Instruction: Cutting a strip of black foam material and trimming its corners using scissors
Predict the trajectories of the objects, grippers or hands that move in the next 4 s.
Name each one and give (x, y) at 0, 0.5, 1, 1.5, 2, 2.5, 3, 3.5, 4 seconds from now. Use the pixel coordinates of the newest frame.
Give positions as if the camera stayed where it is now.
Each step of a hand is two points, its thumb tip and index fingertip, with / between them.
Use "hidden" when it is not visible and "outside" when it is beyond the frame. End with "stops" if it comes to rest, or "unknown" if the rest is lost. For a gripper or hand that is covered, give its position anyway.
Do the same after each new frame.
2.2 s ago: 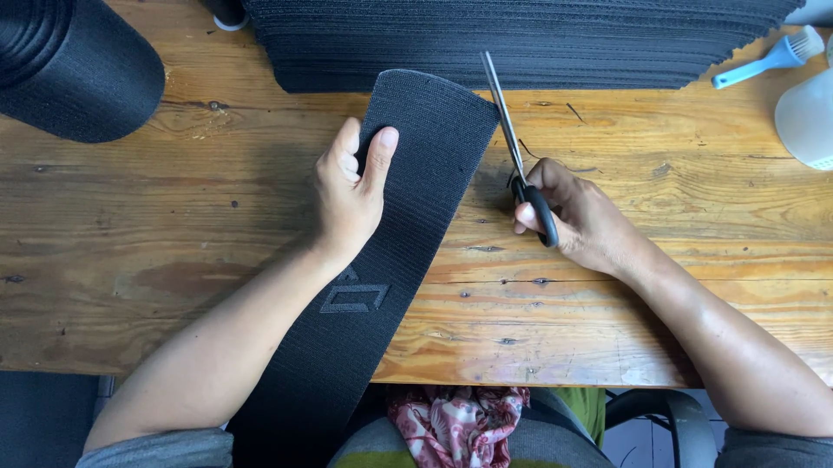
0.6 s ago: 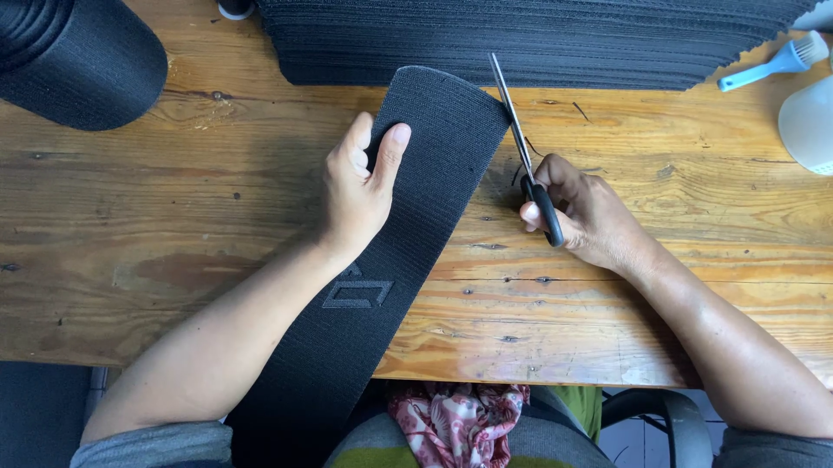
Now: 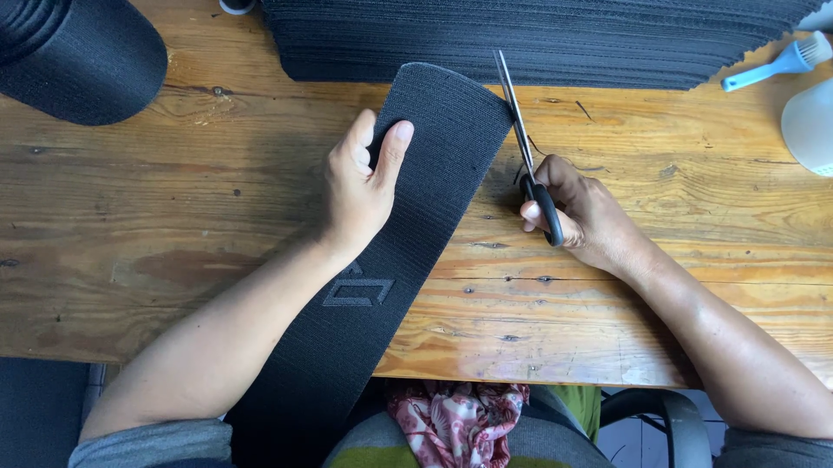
black-handled scissors: (527, 161) (530, 161) (531, 161) (531, 160) (533, 160) (535, 161) (537, 162) (537, 160) (605, 143)
right hand: (519, 205)/(534, 204) (517, 209)/(531, 204) (523, 208)/(537, 203) (524, 206)/(539, 202) (528, 204)/(546, 200) (532, 208)/(552, 206) (531, 209)/(553, 200) (531, 203)/(555, 204) (612, 169)/(613, 177)

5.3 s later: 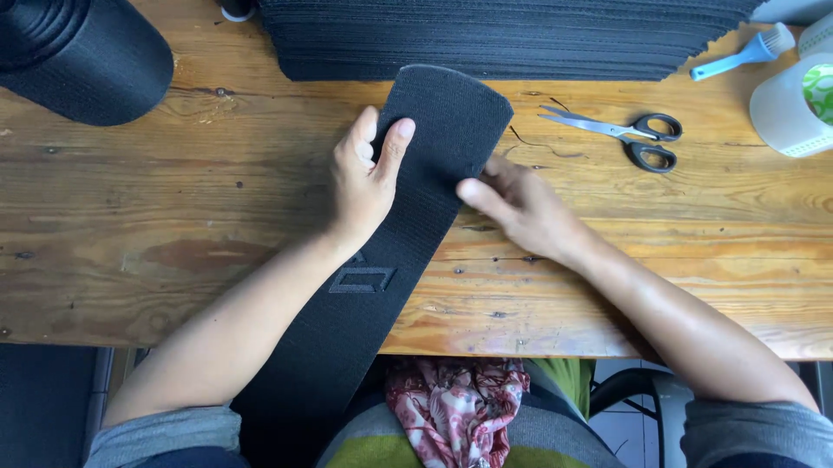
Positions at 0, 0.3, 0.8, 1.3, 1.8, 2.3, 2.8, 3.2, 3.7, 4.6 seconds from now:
black foam strip with logo: (371, 265) (366, 256) (371, 194) (382, 145) (387, 112) (469, 122) (476, 127) (475, 134) (439, 118) (450, 119)
left hand: (403, 122)/(389, 147) (374, 93)/(354, 132) unknown
right hand: (444, 180)/(435, 171) (406, 215)/(404, 180) (376, 239)/(382, 244) (429, 205)/(440, 188) (549, 171)/(560, 147) (639, 138)/(671, 134) (633, 140)/(638, 114) (648, 144)/(674, 129) (647, 120)/(674, 107) (666, 125)/(676, 103)

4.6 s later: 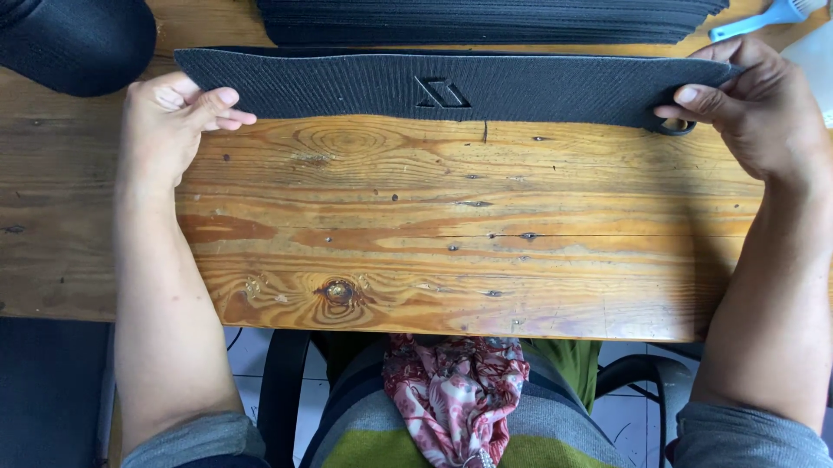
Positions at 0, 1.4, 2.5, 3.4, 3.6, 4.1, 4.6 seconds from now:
black foam strip with logo: (445, 88) (451, 81) (456, 79) (458, 77) (461, 78) (460, 79) (452, 79)
left hand: (237, 89)/(216, 115) (235, 87)/(230, 98) (239, 87)/(225, 117) (226, 70)/(206, 103) (228, 70)/(212, 103) (224, 68)/(203, 107) (216, 66)/(207, 97)
right hand: (681, 94)/(693, 70) (681, 82)/(682, 67) (687, 73)/(693, 56) (691, 76)/(710, 65) (696, 72)/(707, 61) (693, 69)/(690, 54) (686, 74)/(678, 53)

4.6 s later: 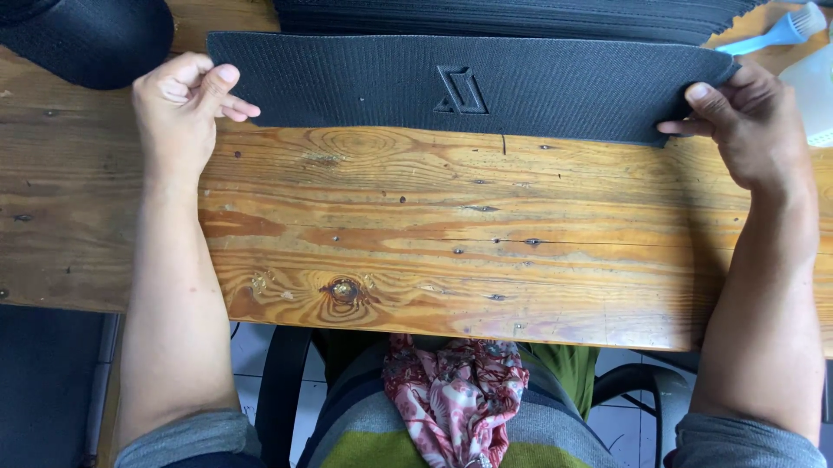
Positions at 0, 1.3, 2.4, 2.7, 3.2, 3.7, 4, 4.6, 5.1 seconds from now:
black foam strip with logo: (463, 86) (430, 83) (421, 87) (430, 80) (463, 78) (468, 92) (435, 142) (518, 122) (443, 124)
left hand: (233, 64)/(222, 95) (187, 49)/(188, 86) (179, 48)/(177, 84) (192, 51)/(185, 71) (230, 52)/(223, 85) (239, 68)/(230, 111) (210, 127)/(205, 136) (296, 107)/(266, 156) (214, 114)/(211, 130)
right hand: (690, 90)/(684, 69) (661, 101)/(662, 89) (650, 108)/(670, 108) (658, 101)/(664, 76) (687, 86)/(694, 72) (688, 100)/(686, 83) (653, 132)/(689, 151) (724, 111)/(725, 96) (661, 124)/(707, 137)

